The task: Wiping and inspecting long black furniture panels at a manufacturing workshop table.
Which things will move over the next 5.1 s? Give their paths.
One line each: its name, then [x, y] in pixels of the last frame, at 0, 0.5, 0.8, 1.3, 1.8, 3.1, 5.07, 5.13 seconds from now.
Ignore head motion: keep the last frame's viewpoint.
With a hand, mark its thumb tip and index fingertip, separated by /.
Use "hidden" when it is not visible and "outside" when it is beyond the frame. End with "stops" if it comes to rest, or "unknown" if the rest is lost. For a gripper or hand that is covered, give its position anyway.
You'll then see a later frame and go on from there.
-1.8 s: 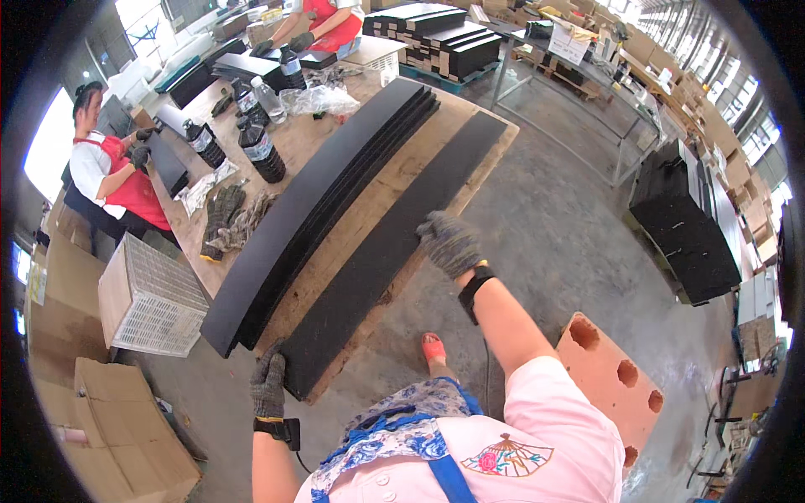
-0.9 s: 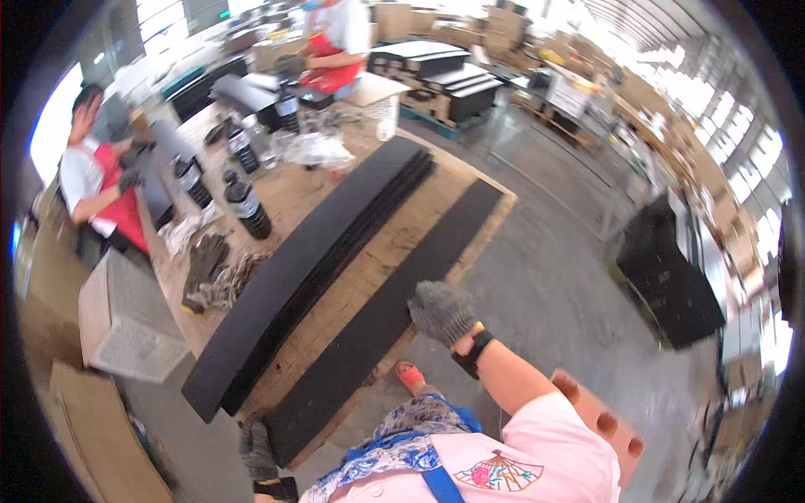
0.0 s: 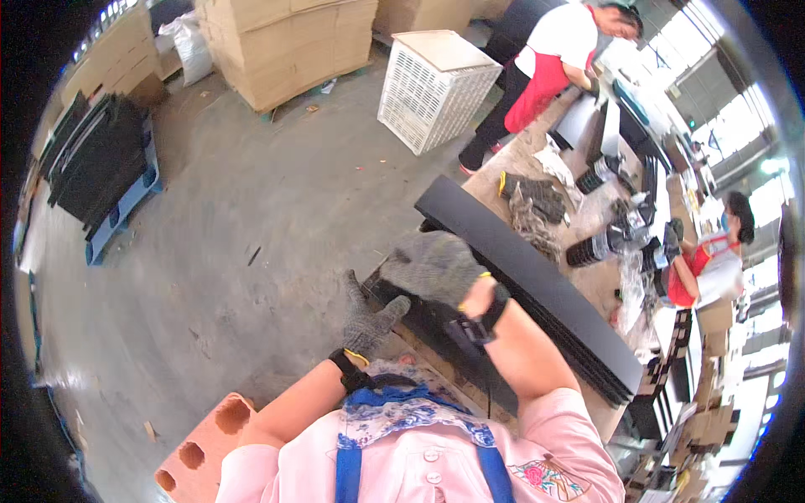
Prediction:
long black panel: [455, 348] [462, 343] [473, 347] [458, 340] [455, 341] [539, 415] [588, 434] [588, 434]
small green hand tool: hidden hidden hidden hidden hidden hidden [586, 418] [605, 431]
left hand: [402, 301]/[359, 275] [395, 298]/[369, 268] [382, 285]/[403, 272] [401, 305]/[352, 272] [396, 304]/[350, 271] [474, 414]/[523, 369] [560, 381]/[581, 370] [562, 386]/[585, 370]
right hand: [395, 277]/[402, 266] [376, 263]/[382, 252] [388, 273]/[392, 267] [403, 248]/[417, 237] [479, 324]/[485, 320] [598, 432]/[595, 432] [595, 421]/[589, 417] [607, 435]/[605, 429]

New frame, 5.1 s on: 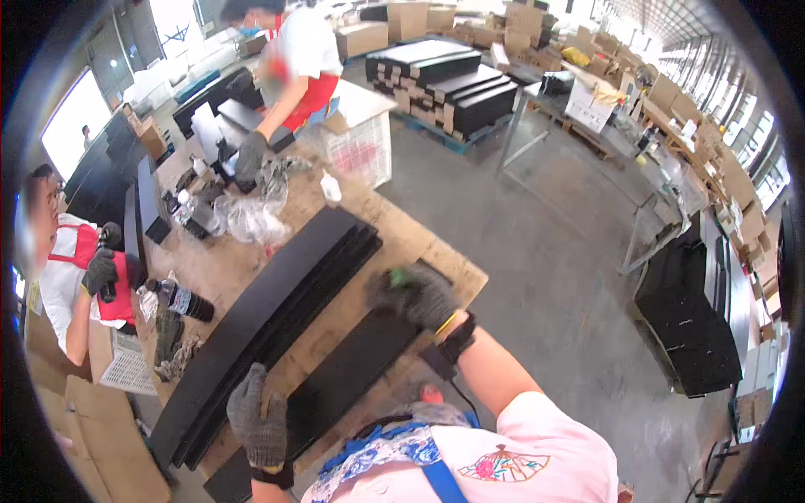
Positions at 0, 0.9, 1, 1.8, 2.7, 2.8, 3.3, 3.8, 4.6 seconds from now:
long black panel: [342, 375] [284, 436] [278, 442] [254, 490] [254, 469] [247, 470] [292, 433] [347, 385] [365, 364]
small green hand tool: [400, 278] [416, 254] [412, 248] hidden hidden hidden hidden hidden [466, 282]
left hand: [284, 397]/[264, 371] [236, 472]/[214, 466] [225, 484]/[207, 481] outside/[220, 480] [245, 495]/[226, 502] [239, 493]/[210, 501] [300, 474]/[254, 435] [300, 475]/[247, 437] [340, 430]/[300, 389]
right hand: [408, 273]/[397, 278] [422, 243]/[397, 249] [419, 238]/[394, 244] outside [242, 458]/[239, 443] [267, 422]/[272, 406] [294, 389]/[303, 383] [429, 238]/[437, 239] [470, 282]/[470, 286]

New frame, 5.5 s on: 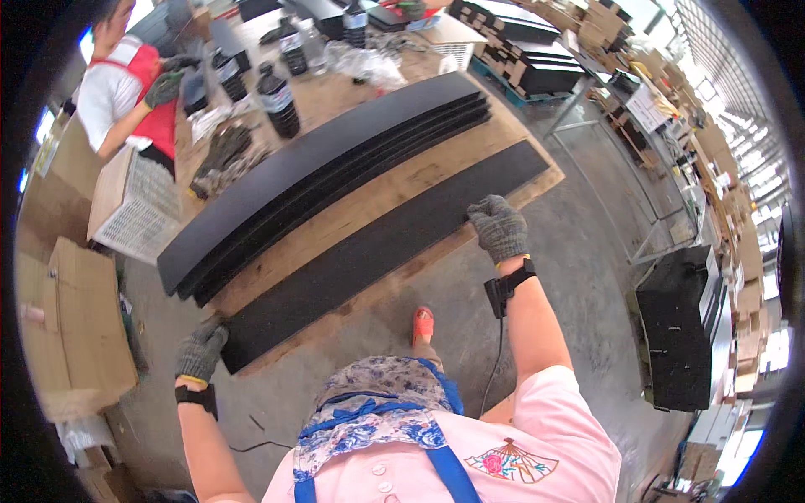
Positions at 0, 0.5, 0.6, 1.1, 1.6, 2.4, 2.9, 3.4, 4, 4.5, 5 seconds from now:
long black panel: [381, 246] [379, 251] [380, 253] [384, 246] [388, 252] [404, 252] [312, 155] [321, 156] [305, 176] stops
long black panel: hidden hidden hidden hidden hidden hidden [430, 220] [430, 220] [368, 270] [339, 275] [334, 321]
small green hand tool: hidden hidden hidden hidden hidden [558, 153] [544, 158] [508, 152] [525, 139] hidden hidden
left hand: [223, 331]/[219, 319] [229, 333]/[227, 318] [234, 331]/[231, 317] [229, 332]/[230, 319] [218, 343]/[220, 325] [413, 276]/[392, 209] [314, 193]/[306, 116] [323, 189]/[306, 128] [463, 234]/[433, 190] [227, 391]/[212, 399] [272, 345]/[251, 335]
right hand: [468, 212]/[476, 210] [231, 388]/[232, 383] [233, 401]/[234, 397] [252, 370]/[255, 366] [477, 217]/[483, 216] [566, 154]/[562, 151] [550, 158]/[544, 157] [506, 159]/[501, 150] [533, 136]/[514, 130] [445, 114]/[428, 112] [235, 371]/[235, 367]

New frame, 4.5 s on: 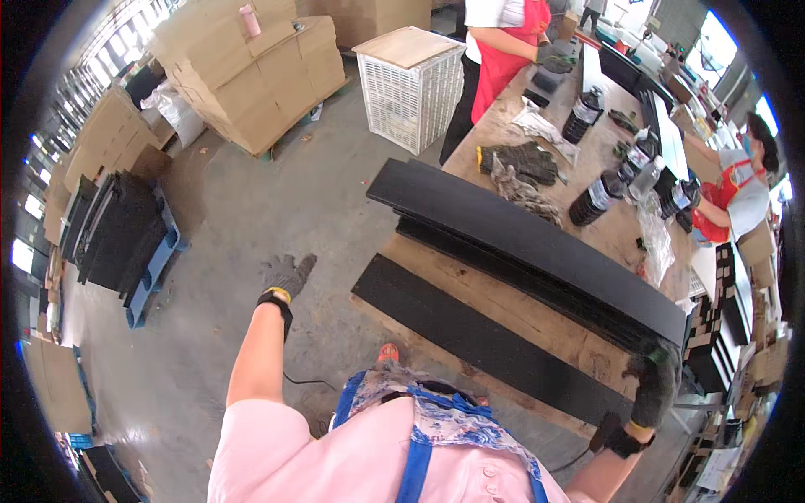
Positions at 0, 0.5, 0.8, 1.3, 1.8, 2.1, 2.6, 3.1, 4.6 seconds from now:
long black panel: [484, 342] [438, 357] [441, 325] [443, 334] [455, 346] [459, 332] [487, 352] [520, 363] [583, 393]
left hand: [297, 272]/[279, 258] [376, 306]/[373, 280] [374, 301]/[364, 279] [378, 302]/[364, 279] [372, 303]/[362, 279] [365, 301]/[332, 258] [405, 337]/[418, 271] [404, 338]/[414, 269] [525, 402]/[558, 349]
right hand: [657, 352]/[652, 336] [337, 293]/[340, 289] [364, 250]/[371, 248] [373, 258]/[385, 259] [377, 259]/[379, 255] [498, 320]/[505, 319] [492, 316]/[498, 322] [499, 327]/[502, 332] [640, 400]/[638, 403]

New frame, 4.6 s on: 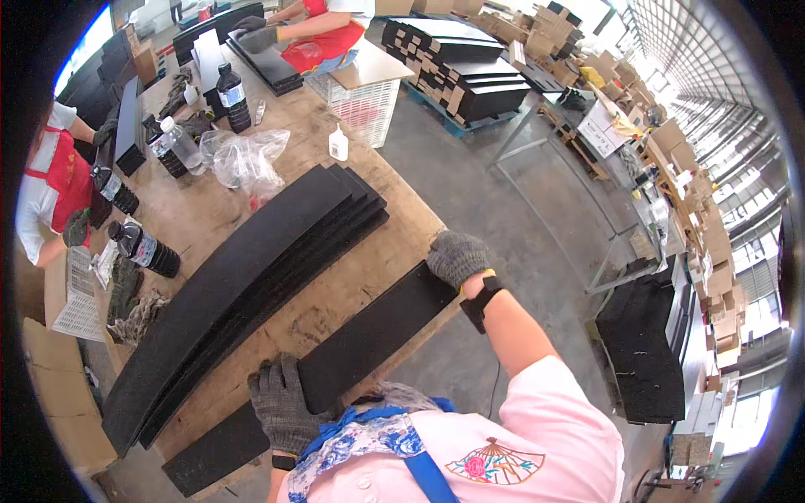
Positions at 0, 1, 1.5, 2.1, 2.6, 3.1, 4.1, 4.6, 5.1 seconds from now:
long black panel: [337, 362] [331, 369] [337, 359] [321, 363] [267, 402] [251, 416] [248, 427] [285, 392] [315, 353]
small green hand tool: hidden [441, 247] [460, 296] hidden hidden hidden hidden hidden [468, 259]
left hand: [331, 407]/[285, 357] [331, 408]/[285, 357] [327, 411]/[279, 357] [296, 410]/[261, 370] [182, 453]/[178, 436] [182, 451]/[179, 436] [186, 451]/[183, 435] [245, 440]/[215, 402] [264, 440]/[219, 393]
right hand: [434, 249]/[441, 250] [443, 245]/[444, 247] [464, 293]/[465, 296] [371, 362]/[373, 350] [285, 424]/[288, 417] outside [280, 430]/[280, 423] [305, 410]/[314, 404] [470, 260]/[471, 261]

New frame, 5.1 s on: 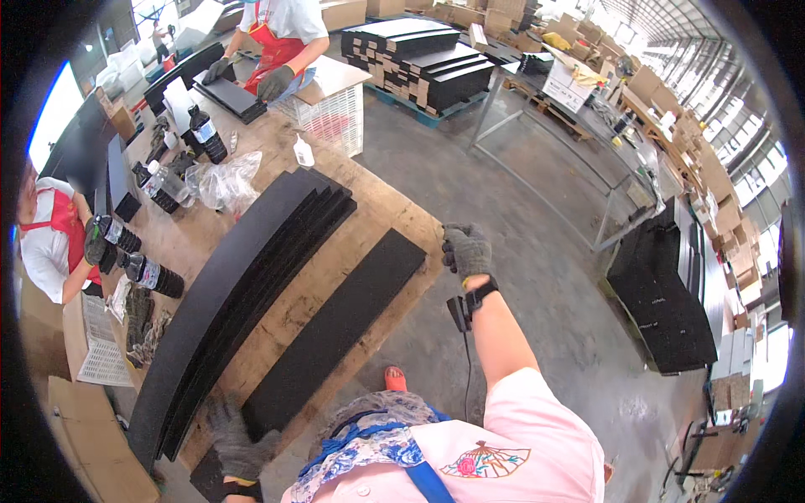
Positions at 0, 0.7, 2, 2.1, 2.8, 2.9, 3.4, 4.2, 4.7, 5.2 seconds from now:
long black panel: [317, 346] [327, 338] [282, 401] [277, 410] [259, 422] [251, 435] [238, 457] [233, 453] [269, 419] [290, 396]
left hand: [279, 436]/[232, 395] [296, 412]/[274, 379] [360, 373]/[318, 330] [351, 380]/[305, 337] [226, 483]/[221, 473] [227, 477]/[215, 465] [223, 482]/[211, 469] [221, 483]/[183, 477] [264, 469]/[208, 430] [278, 454]/[228, 411]
right hand: [447, 230]/[450, 232] [451, 236]/[447, 230] [372, 255]/[358, 253] [377, 250]/[361, 249] [168, 396]/[162, 380] [172, 450]/[169, 441] [192, 470]/[193, 462] [259, 394]/[262, 381] [299, 338]/[313, 335] [299, 340]/[308, 337]

